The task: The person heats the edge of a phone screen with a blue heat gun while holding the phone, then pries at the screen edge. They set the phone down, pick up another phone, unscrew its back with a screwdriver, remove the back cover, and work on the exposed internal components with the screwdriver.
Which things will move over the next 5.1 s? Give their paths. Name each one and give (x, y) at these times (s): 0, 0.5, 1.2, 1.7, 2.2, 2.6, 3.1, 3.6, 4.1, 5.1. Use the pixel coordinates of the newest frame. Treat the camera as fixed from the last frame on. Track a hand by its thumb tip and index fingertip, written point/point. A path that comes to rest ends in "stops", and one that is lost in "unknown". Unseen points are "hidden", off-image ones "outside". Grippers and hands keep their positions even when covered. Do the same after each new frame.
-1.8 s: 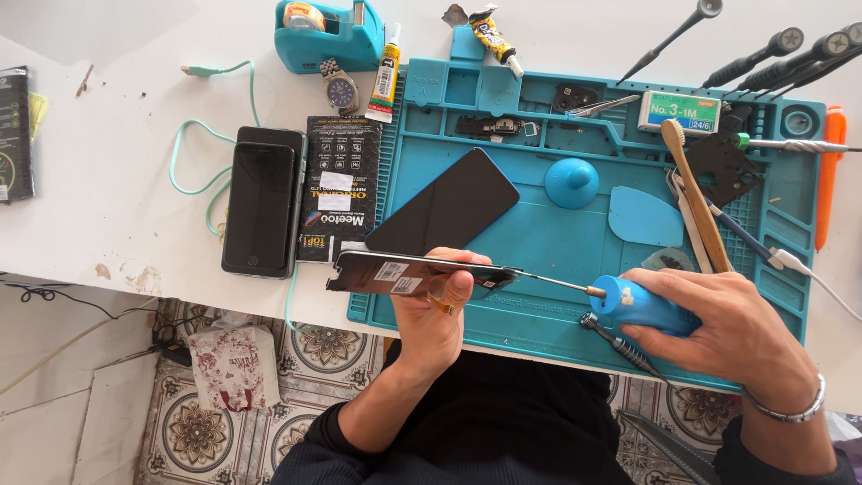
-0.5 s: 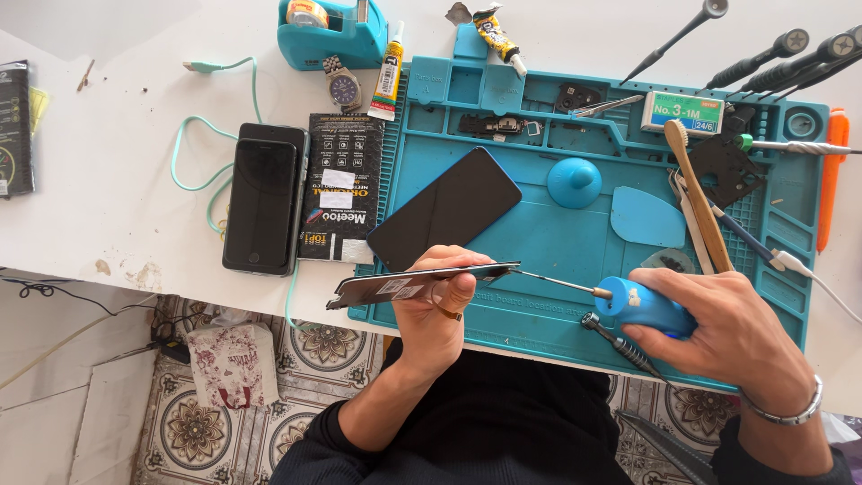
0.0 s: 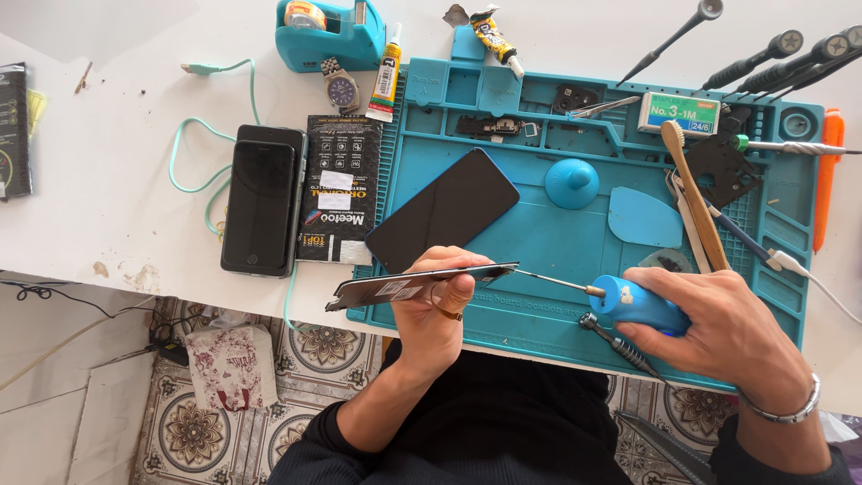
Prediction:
phone screen panel with orange flex cable: (422, 284) (409, 282) (393, 273) (393, 262) (364, 242) (353, 224) (345, 208) (338, 186) (345, 170) (361, 109)
blue handheld tool with thin metal rod: (636, 304) (623, 300) (607, 296) (604, 275) (586, 266) (574, 248) (561, 231) (550, 207) (554, 191) (565, 141)
left hand: (470, 285)/(467, 266) (460, 283)/(461, 262) (442, 272)/(442, 253) (446, 257)/(444, 239) (411, 237)/(412, 217) (398, 219)/(399, 200) (392, 199)/(391, 181) (387, 176)/(383, 160) (395, 161)/(391, 144) (413, 102)/(410, 86)
right hand: (617, 329)/(619, 281) (604, 326)/(607, 277) (587, 321)/(588, 270) (583, 300)/(587, 252) (569, 290)/(571, 246) (560, 275)/(556, 223) (549, 258)/(548, 208) (536, 234)/(535, 185) (540, 217)/(539, 170) (552, 168)/(552, 121)

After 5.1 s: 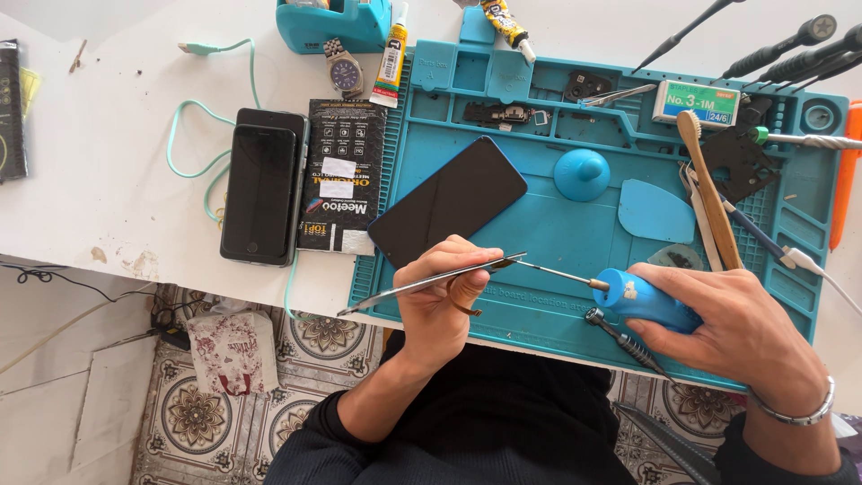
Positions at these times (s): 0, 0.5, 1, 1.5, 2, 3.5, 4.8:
phone screen panel with orange flex cable: (432, 282) (454, 262) (455, 234) (498, 314) (442, 334) (437, 363) (434, 358)
blue handheld tool with thin metal rod: (645, 300) (664, 284) (659, 261) (688, 336) (630, 361) (600, 398) (606, 384)
left hand: (489, 274)/(487, 260) (510, 260)/(510, 246) (511, 229)/(508, 217) (553, 309)/(551, 295) (495, 336)/(490, 322) (489, 375)/(484, 358) (485, 370)/(485, 356)
right hand: (630, 327)/(629, 275) (642, 315)/(643, 257) (643, 289)/(645, 237) (666, 363)/(670, 305) (615, 386)/(617, 331) (583, 431)/(596, 365) (592, 416)/(601, 352)

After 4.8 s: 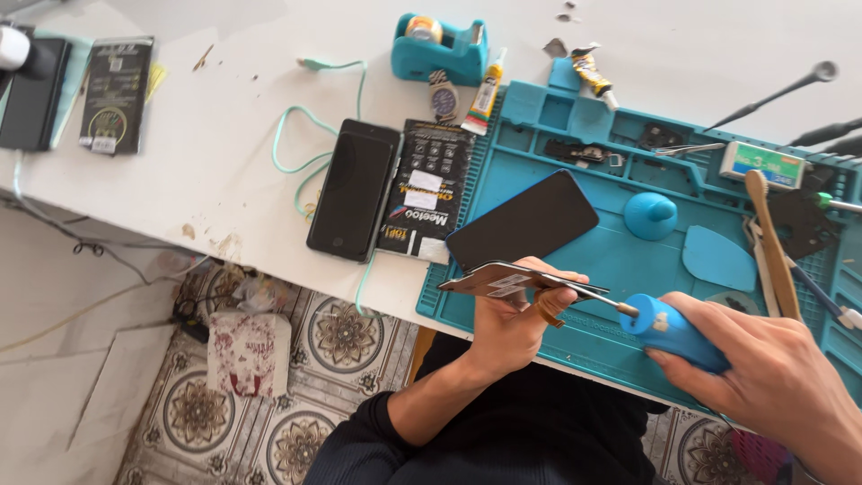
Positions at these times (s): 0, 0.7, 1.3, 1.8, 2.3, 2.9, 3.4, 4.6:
phone screen panel with orange flex cable: (520, 282) (522, 281) (527, 281) (528, 282) (526, 281) (509, 266) (513, 259) (652, 290)
blue handheld tool with thin metal rod: (673, 331) (673, 331) (670, 327) (670, 323) (666, 314) (765, 314) (749, 310) (764, 288)
left hand: (570, 293)/(570, 282) (572, 294)/(567, 283) (576, 294)/(573, 281) (578, 299)/(577, 284) (579, 303)/(574, 288) (548, 292)/(537, 248) (537, 266)/(524, 225) (571, 321)/(593, 284)
right hand: (658, 361)/(670, 302) (661, 361)/(674, 303) (658, 356)/(669, 300) (658, 355)/(671, 292) (658, 344)/(677, 282) (739, 325)/(768, 305) (726, 319)/(751, 292) (749, 304)/(723, 264)

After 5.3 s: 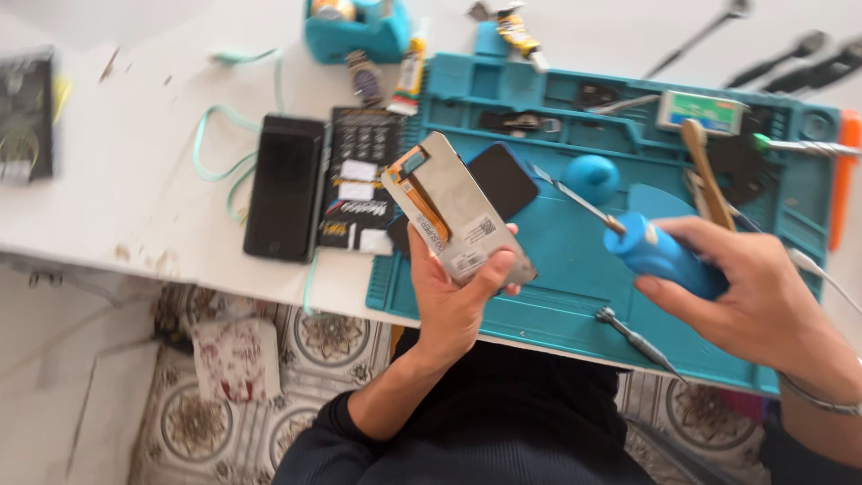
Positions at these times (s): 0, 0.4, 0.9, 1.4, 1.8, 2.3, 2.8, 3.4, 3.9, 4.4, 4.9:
phone screen panel with orange flex cable: (455, 214) (421, 242) (420, 243) (416, 243) (412, 245) (411, 247) (410, 249) (412, 259) (410, 257) (411, 261) (410, 267)
blue handheld tool with thin metal rod: (661, 256) (647, 284) (637, 286) stops
left hand: (502, 254)/(458, 205) (479, 246)/(465, 228) (478, 245)/(457, 229) (471, 246)/(447, 228) (464, 250)/(436, 229) (464, 249)/(436, 230) (466, 250)/(438, 230) (473, 253)/(453, 234) (472, 252)/(456, 234) (471, 253)/(455, 237) (473, 256)/(439, 253)
right hand: (641, 283)/(647, 241) (635, 311)/(629, 263) (625, 315)/(613, 264) (630, 321)/(614, 267) (630, 322)/(616, 272) (630, 321)/(617, 268) (633, 318)/(621, 265) (631, 317)/(619, 264) stops

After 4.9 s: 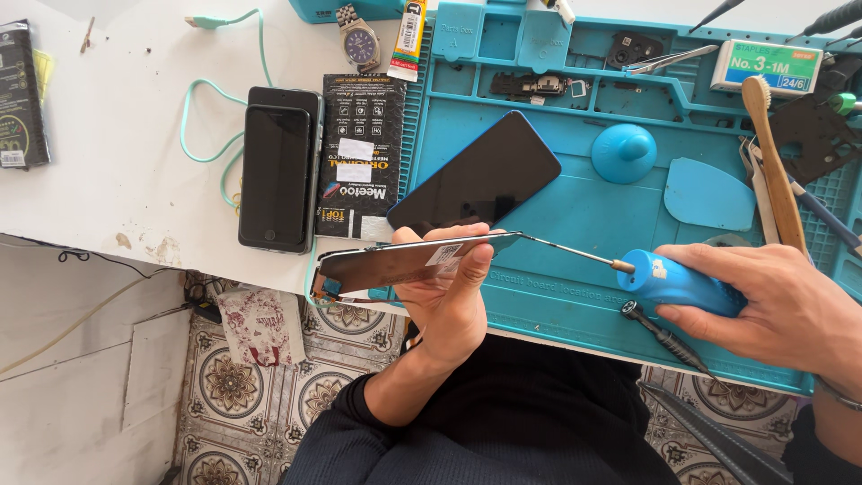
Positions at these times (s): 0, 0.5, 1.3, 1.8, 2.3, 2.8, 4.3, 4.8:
phone screen panel with orange flex cable: (415, 264) (415, 262) (414, 262) (414, 264) (416, 266) (455, 298) (416, 246) (408, 250)
blue handheld tool with thin metal rod: (676, 283) (685, 283) (677, 282) (677, 281) (679, 279) (686, 279) (651, 293) (650, 292)
left hand: (486, 252)/(447, 248) (485, 248)/(448, 250) (485, 246)/(452, 248) (486, 249)/(451, 250) (487, 248)/(449, 251) (505, 265)/(461, 269) (495, 259)/(464, 239) (492, 262)/(439, 239)
right hand: (658, 315)/(648, 255) (670, 313)/(655, 251) (668, 310)/(652, 252) (666, 308)/(652, 251) (665, 310)/(652, 250) (677, 309)/(661, 249) (632, 327)/(628, 264) (632, 326)/(629, 264)

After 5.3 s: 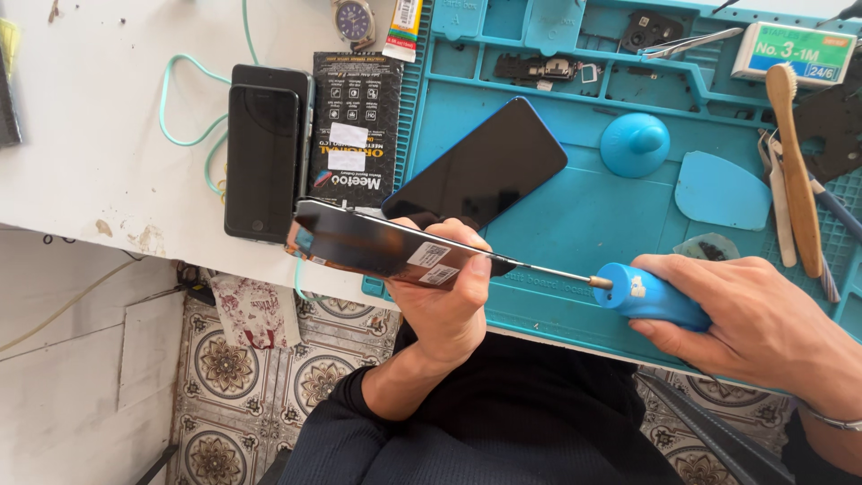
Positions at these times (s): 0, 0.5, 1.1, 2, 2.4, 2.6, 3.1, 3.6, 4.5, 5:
phone screen panel with orange flex cable: (400, 247) (396, 239) (400, 238) (417, 241) (412, 235) (412, 234) (391, 233) stops
left hand: (490, 260)/(431, 238) (486, 257)/(419, 225) (489, 257)/(429, 219) (512, 251)/(439, 217) (509, 245)/(438, 210) (509, 242)/(440, 210) (488, 235)/(419, 208) (488, 239)/(428, 215) (488, 241)/(418, 204) (488, 238)/(426, 215)

